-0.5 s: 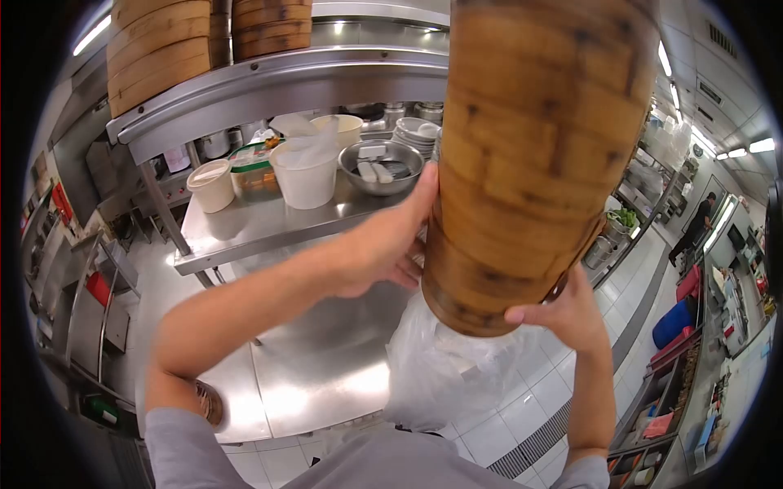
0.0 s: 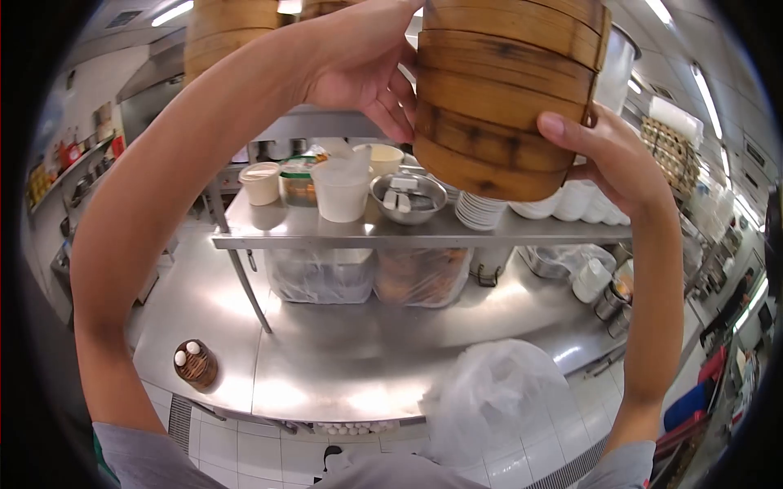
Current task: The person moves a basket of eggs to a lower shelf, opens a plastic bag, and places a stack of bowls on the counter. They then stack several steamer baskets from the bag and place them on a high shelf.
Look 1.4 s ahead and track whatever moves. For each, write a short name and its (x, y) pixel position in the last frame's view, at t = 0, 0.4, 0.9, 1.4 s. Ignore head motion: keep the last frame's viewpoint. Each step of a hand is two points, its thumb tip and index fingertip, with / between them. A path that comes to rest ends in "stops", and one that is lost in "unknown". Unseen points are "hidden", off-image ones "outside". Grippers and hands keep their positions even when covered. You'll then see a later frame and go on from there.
stack of bamboo steamer baskets: (504, 86) (394, 9) (332, 15) (311, 53)
left hand: outside/(449, 68) outside/(338, 15) (288, 2)/(287, 33) (307, 237)/(317, 211)
right hand: (545, 121)/(535, 101) (421, 14)/(428, 31) (335, 40)/(361, 48) (317, 37)/(369, 32)

